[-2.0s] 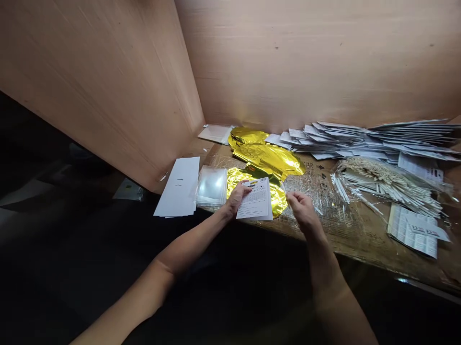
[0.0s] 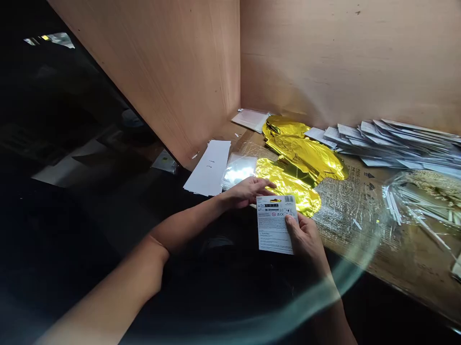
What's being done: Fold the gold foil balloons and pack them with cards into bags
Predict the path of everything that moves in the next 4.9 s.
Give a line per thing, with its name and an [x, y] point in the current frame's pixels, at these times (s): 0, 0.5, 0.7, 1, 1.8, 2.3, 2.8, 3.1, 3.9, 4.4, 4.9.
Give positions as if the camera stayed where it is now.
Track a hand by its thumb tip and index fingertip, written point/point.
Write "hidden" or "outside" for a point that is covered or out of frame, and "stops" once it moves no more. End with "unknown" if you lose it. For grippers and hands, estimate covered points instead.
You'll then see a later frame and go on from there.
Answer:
white printed folding card: [277, 224] [281, 226] [282, 228] [282, 229] [294, 221] [299, 229] [323, 234] [330, 246] [337, 243] [337, 245] [333, 236]
clear plastic bag: [272, 182] hidden hidden hidden [295, 217] [299, 227] [323, 234] [330, 246] [335, 244] [333, 246] [332, 240]
left hand: [274, 184]/[275, 188] [284, 204]/[277, 201] [281, 199]/[277, 197] [279, 199]/[274, 200] [297, 202]/[294, 201] [305, 208]/[301, 205] [324, 245]/[317, 222] [318, 263]/[328, 251] [321, 261]/[339, 247] [321, 265]/[339, 251] [333, 257]/[342, 248]
right hand: [285, 214]/[277, 212] [294, 217]/[300, 208] [296, 219]/[303, 209] [294, 222]/[305, 210] [292, 232]/[287, 243] [306, 233]/[298, 229] [318, 242]/[316, 239] [325, 255]/[318, 254] [343, 273]/[327, 258] [333, 265]/[320, 252] [335, 263]/[318, 267]

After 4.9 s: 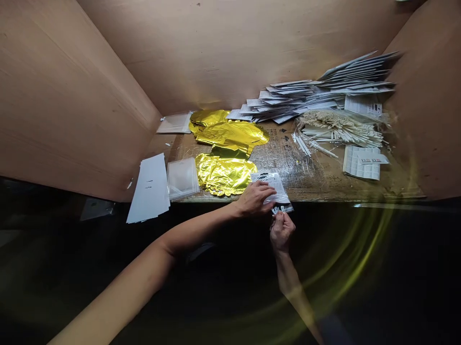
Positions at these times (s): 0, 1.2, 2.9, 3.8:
white printed folding card: [271, 191] [272, 180] hidden hidden
clear plastic bag: [272, 194] [272, 182] hidden hidden
gold foil balloon: [225, 174] [225, 174] [229, 167] [260, 144]
left hand: [276, 206]/[279, 196] [266, 194]/[270, 195] [225, 134]/[223, 134] [249, 144]/[254, 144]
right hand: [279, 210]/[273, 220] [295, 210]/[297, 200] unknown

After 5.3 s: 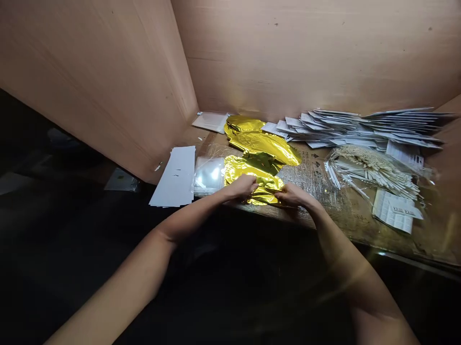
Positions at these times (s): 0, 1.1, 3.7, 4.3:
gold foil balloon: [265, 190] [259, 218] hidden hidden
white printed folding card: [176, 175] [176, 175] [261, 225] [266, 206]
left hand: [258, 186]/[255, 189] [258, 223]/[253, 203] [254, 209]/[250, 215] [264, 186]/[259, 187]
right hand: [278, 196]/[282, 201] [263, 217]/[261, 207] [256, 211]/[263, 216] [283, 193]/[283, 198]

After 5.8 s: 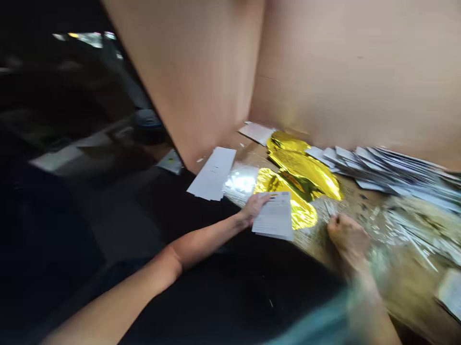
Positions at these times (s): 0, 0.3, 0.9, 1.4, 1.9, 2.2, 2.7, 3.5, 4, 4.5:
white printed folding card: [274, 215] [282, 218] [286, 235] [294, 240] [266, 233] [273, 233] [295, 231] [323, 243] [317, 232] [312, 215]
clear plastic bag: hidden hidden hidden [242, 156] [266, 186] [276, 192] [295, 223] [323, 244] [317, 235] [311, 218]
small bunch of white straws: [333, 211] [339, 224] stops
left hand: [278, 196]/[280, 198] [281, 199]/[278, 199] [281, 208]/[275, 196] [241, 158]/[238, 164] [270, 190]/[262, 195] [275, 211]/[268, 203] [295, 209]/[285, 205] [305, 257]/[319, 238] [306, 250]/[312, 243] [301, 229]/[306, 228]
right hand: [334, 219]/[332, 227] [298, 219]/[302, 236] [294, 235]/[287, 230] [300, 241]/[297, 236] [274, 228]/[270, 226] [283, 232]/[283, 239] [299, 245]/[296, 250] [310, 257]/[302, 263] [310, 256]/[304, 266] [303, 242]/[294, 240]

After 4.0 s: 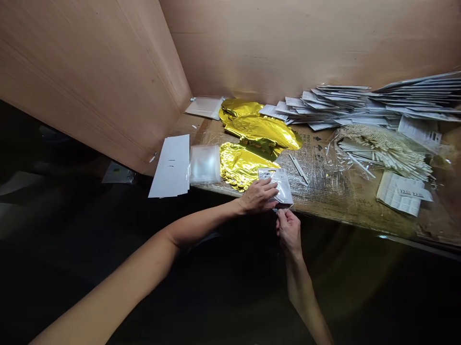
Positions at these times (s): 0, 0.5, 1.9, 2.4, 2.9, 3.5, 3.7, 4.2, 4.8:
white printed folding card: [277, 187] [270, 173] [295, 142] [337, 64] hidden hidden hidden hidden hidden
clear plastic bag: [277, 190] [270, 176] [295, 142] [337, 64] hidden hidden hidden hidden hidden
gold foil balloon: [243, 166] [243, 166] [243, 166] [245, 166] [259, 144] [255, 187] [255, 182] [258, 195] [244, 204]
left hand: [276, 204]/[280, 196] [268, 188]/[272, 186] [253, 189]/[257, 188] [248, 131]/[248, 127] [264, 105]/[266, 105] [241, 209]/[245, 210] [243, 186]/[243, 188] [246, 202]/[255, 197] [248, 201]/[250, 201]
right hand: [279, 208]/[278, 218] [272, 200]/[265, 200] [304, 148]/[308, 151] [267, 143]/[275, 155] [296, 101]/[301, 110] [263, 215]/[260, 206] [268, 192]/[267, 196] [261, 202]/[260, 197] [252, 203]/[256, 202]

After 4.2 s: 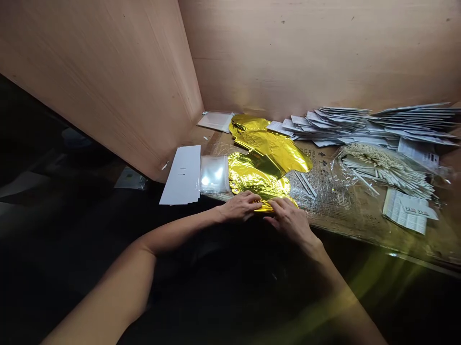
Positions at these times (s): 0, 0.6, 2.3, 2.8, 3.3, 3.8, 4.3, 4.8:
gold foil balloon: [269, 205] [255, 212] hidden hidden [190, 231] [244, 215] hidden hidden
white printed folding card: [183, 174] [183, 174] [183, 174] [177, 169] [168, 161] [247, 203] [266, 223] [266, 224]
left hand: [255, 212]/[264, 207] [260, 210]/[260, 211] [202, 177]/[194, 172] unknown

